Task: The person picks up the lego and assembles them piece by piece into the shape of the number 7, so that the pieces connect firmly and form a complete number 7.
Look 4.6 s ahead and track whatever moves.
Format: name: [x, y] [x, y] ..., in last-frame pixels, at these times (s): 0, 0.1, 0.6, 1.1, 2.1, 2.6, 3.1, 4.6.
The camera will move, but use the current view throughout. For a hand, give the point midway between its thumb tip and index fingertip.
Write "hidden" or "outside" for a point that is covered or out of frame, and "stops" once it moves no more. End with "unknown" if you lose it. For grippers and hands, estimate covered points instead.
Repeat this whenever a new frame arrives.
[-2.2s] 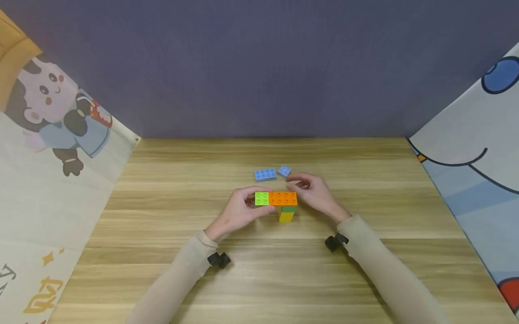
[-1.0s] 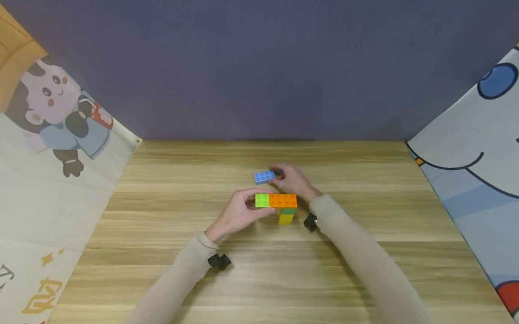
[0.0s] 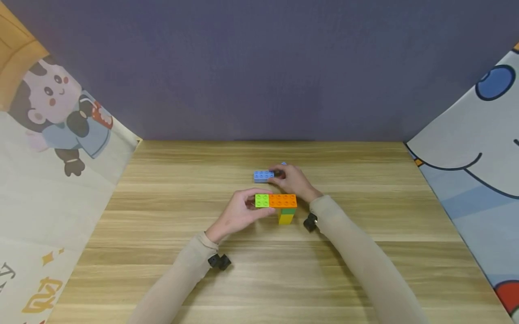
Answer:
long blue lego brick: [264, 176] [264, 176] [265, 176] [267, 175] [268, 175] [270, 176] [271, 176] [272, 193]
right hand: [270, 175] [270, 175] [271, 176] [273, 176] [275, 177] [277, 178] [278, 177] [281, 195]

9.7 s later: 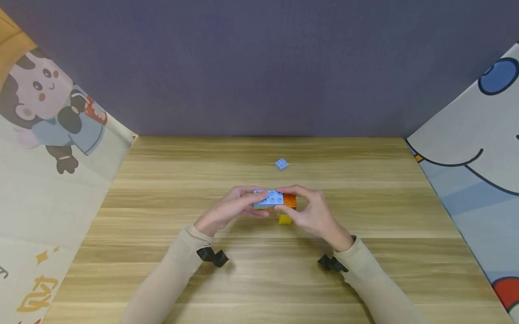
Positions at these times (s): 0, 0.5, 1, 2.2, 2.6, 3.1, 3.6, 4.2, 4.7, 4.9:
left hand: [271, 196] [272, 198] [272, 198] [279, 199] [282, 201] stops
right hand: [278, 202] [279, 202] [279, 202] [279, 202] [282, 202] [291, 202] [290, 202] [295, 183] [293, 176] [293, 174]

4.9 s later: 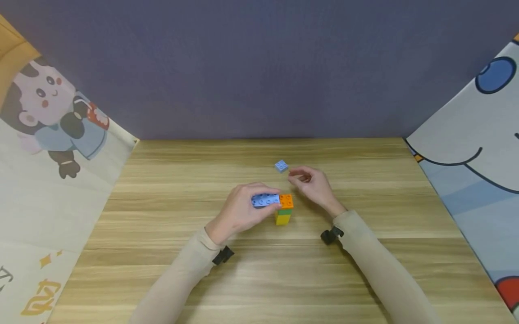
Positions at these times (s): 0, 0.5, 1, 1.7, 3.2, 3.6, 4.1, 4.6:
small square blue lego brick: [281, 166] [281, 166] [280, 166] [280, 167] [284, 170] [284, 176] [284, 181] [287, 185]
right hand: [291, 175] [288, 167] [284, 166] [283, 167] [289, 172] [288, 177] [290, 182] [295, 188]

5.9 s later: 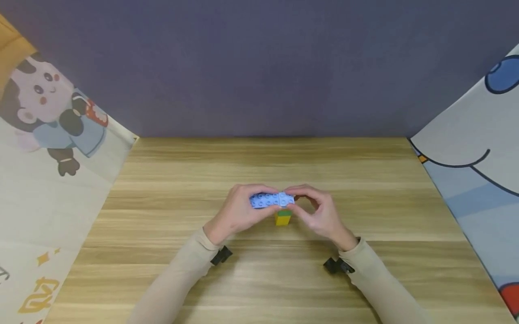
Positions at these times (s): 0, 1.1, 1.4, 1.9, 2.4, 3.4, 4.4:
long blue lego brick: [264, 200] [266, 201] [264, 201] [263, 201] [263, 198] [260, 190] [262, 185]
small square blue lego brick: [286, 199] [288, 200] [286, 201] [285, 200] [285, 196] [281, 189] [279, 185]
left hand: [283, 203] [257, 207] [256, 207] [255, 206] [254, 200] [252, 195] [257, 188]

